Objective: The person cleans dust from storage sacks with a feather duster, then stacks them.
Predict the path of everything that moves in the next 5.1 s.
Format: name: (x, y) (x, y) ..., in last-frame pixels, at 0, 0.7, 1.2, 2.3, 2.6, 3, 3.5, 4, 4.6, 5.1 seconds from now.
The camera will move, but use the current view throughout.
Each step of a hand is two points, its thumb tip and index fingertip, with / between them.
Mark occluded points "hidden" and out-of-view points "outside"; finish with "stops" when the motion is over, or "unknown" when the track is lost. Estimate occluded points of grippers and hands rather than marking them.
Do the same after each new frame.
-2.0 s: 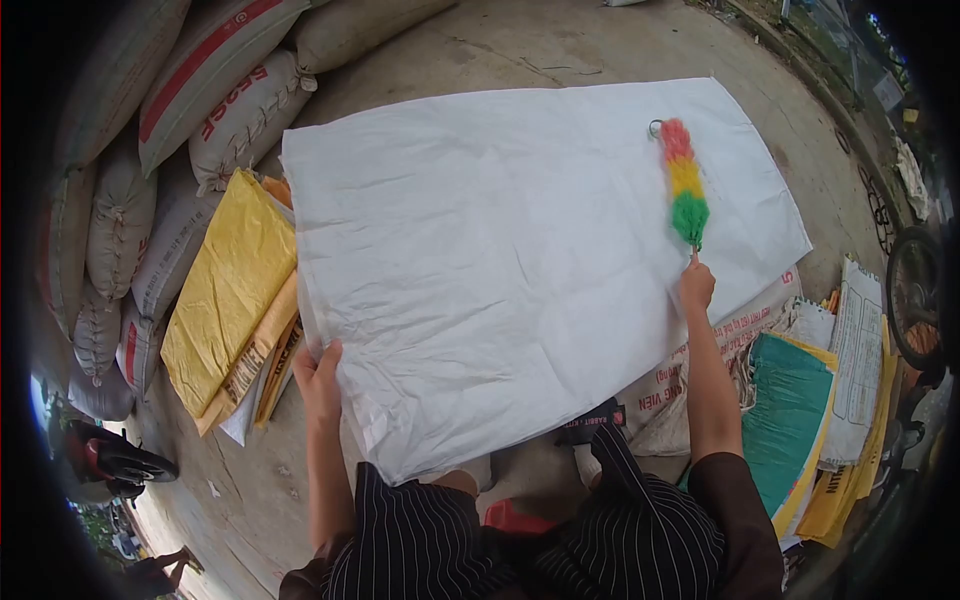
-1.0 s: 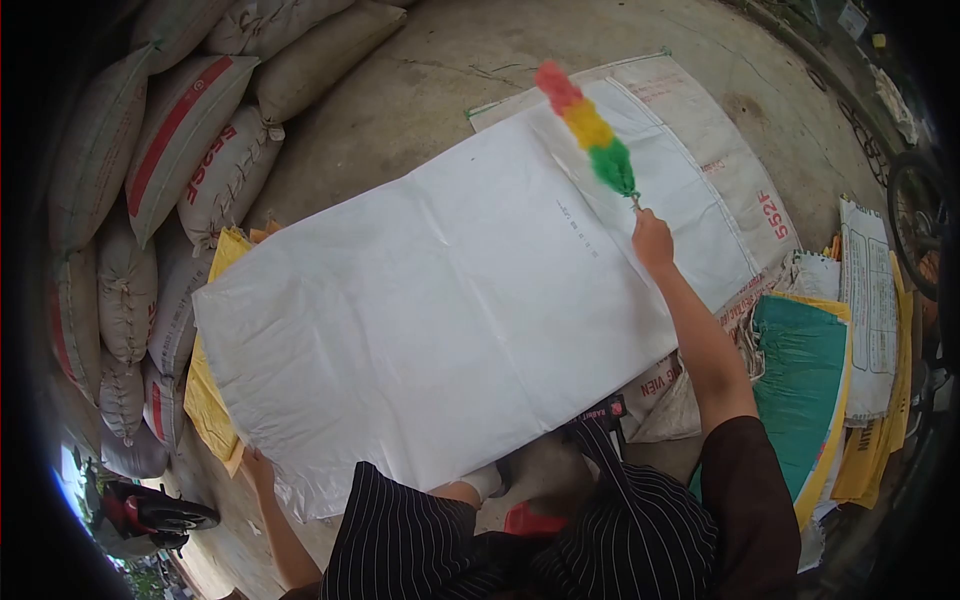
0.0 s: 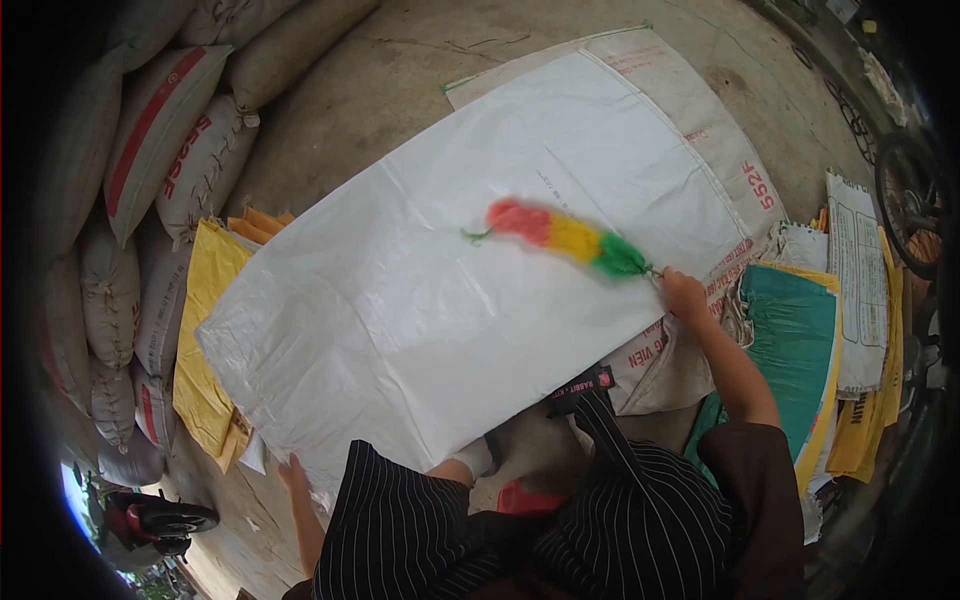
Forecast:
red, yellow and green feather duster: (576, 240) (582, 266) (626, 180) (584, 262) (732, 166) (643, 206) (600, 335) (456, 149) outside (658, 37)
white Intermalt woven sack: (465, 262) (471, 268) (468, 253) (450, 250) (454, 230) (452, 246) (429, 243) (259, 207) (270, 176) (366, 267)
left hand: (294, 455)/(288, 463) (292, 441)/(293, 443) (283, 412)/(285, 411) (282, 413)/(286, 414) (283, 414)/(287, 414) (273, 383)/(266, 395) (222, 317)/(215, 328) (158, 396)/(146, 396) (189, 421)/(178, 423) (219, 406)/(221, 384)
right hand: (664, 280)/(672, 282) (668, 304)/(676, 307) (663, 266)/(669, 286) (670, 306)/(676, 308) (742, 246)/(742, 257) (702, 284)/(703, 296) (712, 336)/(731, 356) (576, 175)/(597, 189) (641, 55)/(633, 91) (639, 117)/(613, 133)

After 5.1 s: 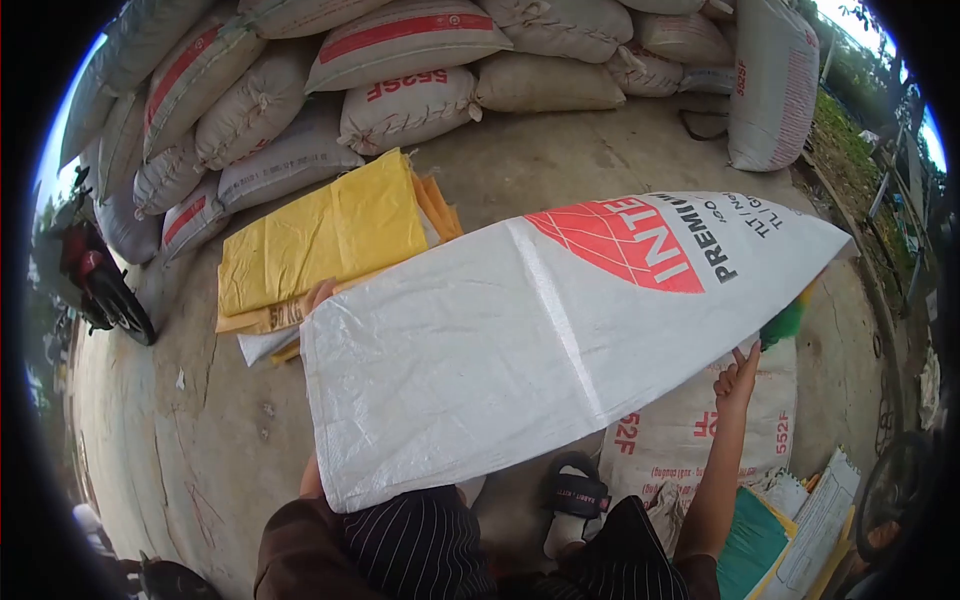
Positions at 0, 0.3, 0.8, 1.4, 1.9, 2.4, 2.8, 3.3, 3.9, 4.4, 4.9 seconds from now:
red, yellow and green feather duster: (795, 304) (807, 325) (824, 362) (841, 407) (796, 462) (760, 496) (798, 504) (490, 439) (504, 369) (517, 302) (543, 305)
white Intermalt woven sack: (562, 322) (563, 353) (567, 345) (640, 284) (610, 369) (615, 360) (613, 357) (615, 354) (620, 363) (609, 372) (620, 370)
left hand: (333, 302)/(343, 287) (361, 330)/(380, 322) (399, 295)/(399, 297) (462, 134)/(456, 129) (433, 306)/(430, 308) (439, 329)/(431, 326) (432, 353)/(423, 358) (425, 367)/(419, 376) (421, 379)/(414, 390) stops
right hand: (754, 347)/(731, 345) (740, 359)/(726, 340) (732, 407)/(731, 421) (785, 422)/(780, 437) (672, 493)/(677, 491) (750, 525)/(733, 538) (749, 545)/(730, 546) (588, 463)/(594, 466) (587, 403)/(596, 406) (587, 348)/(595, 354) (611, 353)/(615, 361)

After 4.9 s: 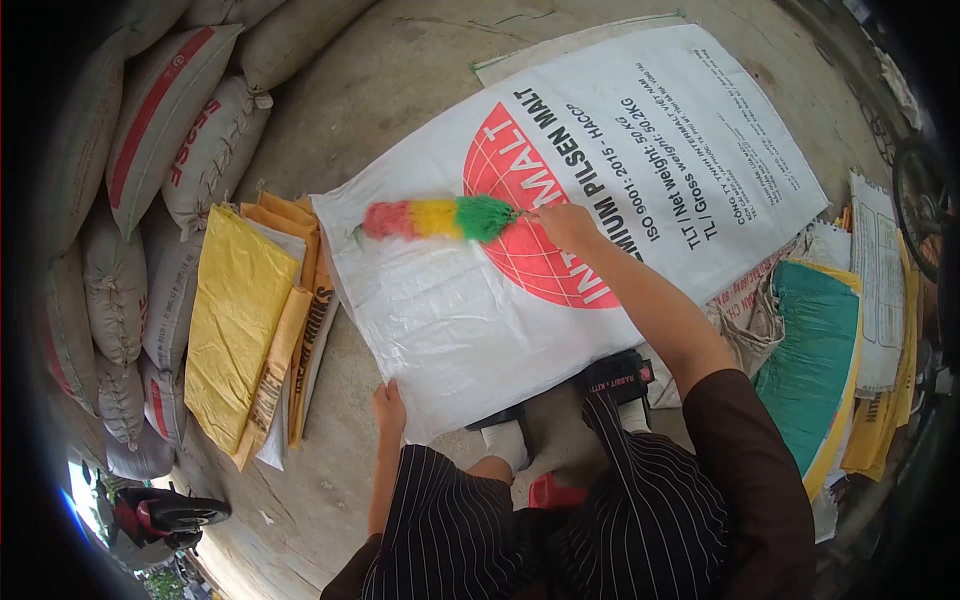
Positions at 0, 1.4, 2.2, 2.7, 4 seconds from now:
red, yellow and green feather duster: (435, 219) (590, 318) (749, 170) (488, 287) (613, 128)
white Intermalt woven sack: (570, 217) (574, 215) (479, 248) (458, 262) (456, 261)
left hand: (392, 381)/(395, 391) (299, 312)/(304, 313) (240, 448)/(239, 452) (235, 427)/(233, 434) (255, 430)/(256, 432)
right hand: (543, 213)/(554, 217) (688, 342)/(694, 348) (762, 254)/(762, 262) (608, 276)/(619, 276) (679, 213)/(683, 227)

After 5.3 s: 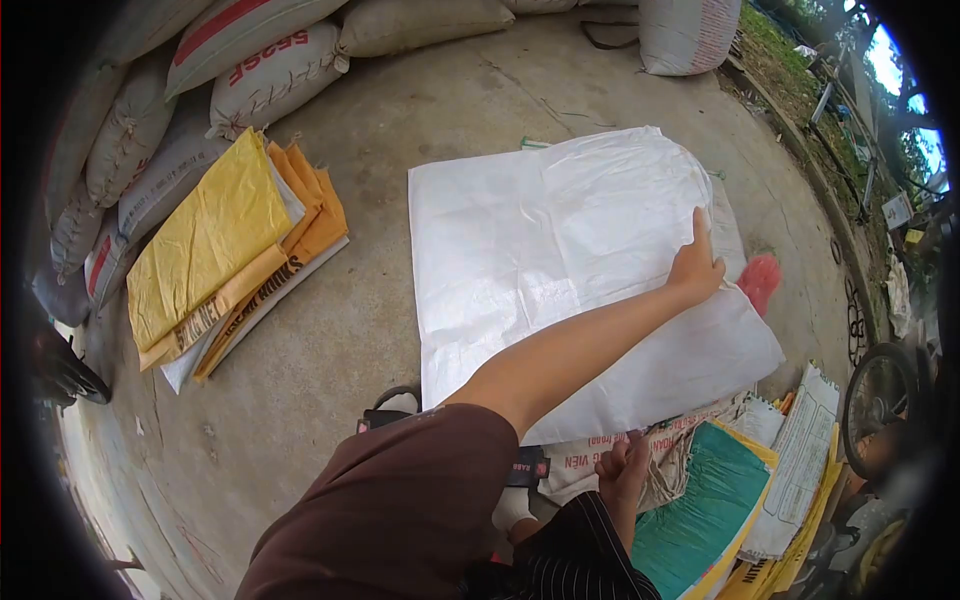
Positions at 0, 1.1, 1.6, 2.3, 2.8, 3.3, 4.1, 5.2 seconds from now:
red, yellow and green feather duster: (751, 303) (527, 306) (568, 286) (553, 287) (615, 340) (684, 301) (722, 279) (759, 351)
white Intermalt woven sack: (578, 285) (544, 292) (532, 298) (540, 298) (544, 298) (538, 302) (531, 289) (618, 277)
left hand: (722, 263)/(689, 213) (442, 338)/(422, 341) (447, 325)/(412, 311) (429, 320)/(420, 332) (427, 315)/(426, 318) (420, 304)/(423, 304) (419, 292)/(422, 292) (680, 304)/(664, 258)
right hand: (641, 433)/(621, 432) (570, 402)/(572, 414) (559, 399)/(560, 407) (569, 381)/(569, 389) (617, 426)/(614, 435) (651, 394)/(644, 404) (668, 329)/(660, 337) (681, 443)/(657, 419)

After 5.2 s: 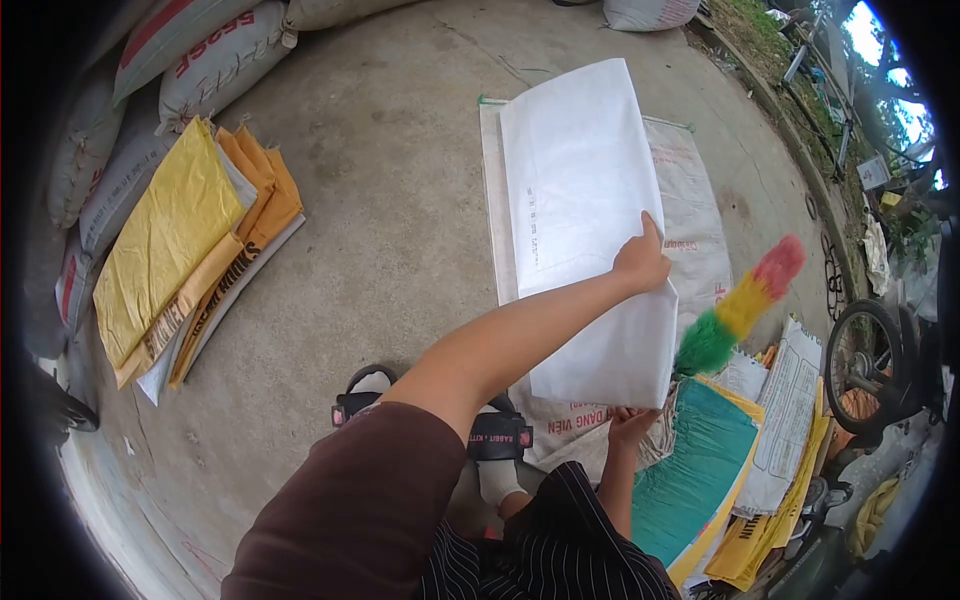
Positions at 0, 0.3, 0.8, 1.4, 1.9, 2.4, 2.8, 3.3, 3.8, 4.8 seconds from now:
red, yellow and green feather duster: (742, 306) (707, 250) (685, 267) (609, 269) (706, 284) (474, 276) (573, 249) (616, 255) (574, 231) (347, 209)
white Intermalt woven sack: (588, 232) (590, 246) (587, 242) (578, 237) (544, 239) (442, 301) (426, 307) (417, 305) (346, 257) (150, 236)
left hand: (657, 259)/(636, 211) (638, 272)/(621, 237) (557, 276)/(525, 261) (531, 264)/(518, 262) (481, 226)/(475, 215) (370, 259)/(369, 237) (309, 312)/(271, 287) (276, 347)/(309, 340) (218, 346)/(224, 332) (152, 291)/(141, 270)
right hand: (667, 403)/(640, 379) (660, 357)/(664, 356) (651, 336)/(654, 340) (618, 366)/(610, 373) (651, 379)/(630, 394) (538, 360)/(539, 370) (576, 354)/(573, 363) (570, 334)/(562, 347) (506, 281)/(513, 298) (400, 326)/(403, 334)

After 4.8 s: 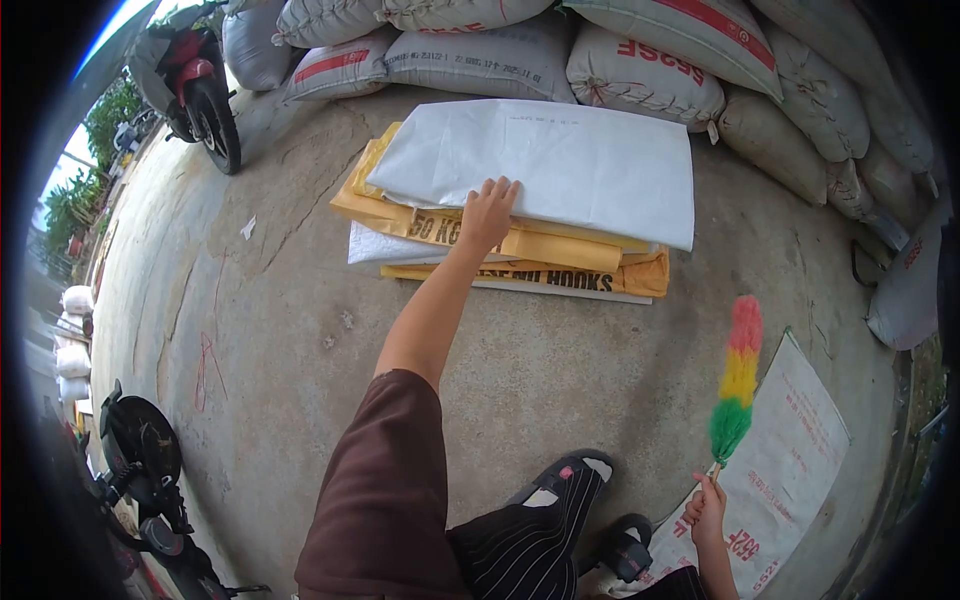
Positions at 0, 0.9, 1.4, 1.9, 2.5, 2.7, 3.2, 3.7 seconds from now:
red, yellow and green feather duster: (739, 376) (757, 502) outside (724, 595) hidden (888, 346) (783, 450) (796, 513)
white Intermalt woven sack: (540, 165) (566, 187) stops
green woven sack: outside outside outside outside outside (843, 543) (761, 462) (748, 463)
left hand: (500, 210)/(510, 182) (565, 455)/(565, 443) (583, 519)/(597, 490) (614, 526)/(632, 503) (727, 575)/(746, 550) (785, 544)/(788, 505) (663, 413)/(651, 400) (671, 508)/(642, 508)
right hand: (707, 478)/(696, 480) (705, 571)/(696, 576) outside outside (821, 589)/(823, 583) (824, 476)/(823, 472) (753, 514)/(762, 516) (761, 528)/(754, 521)

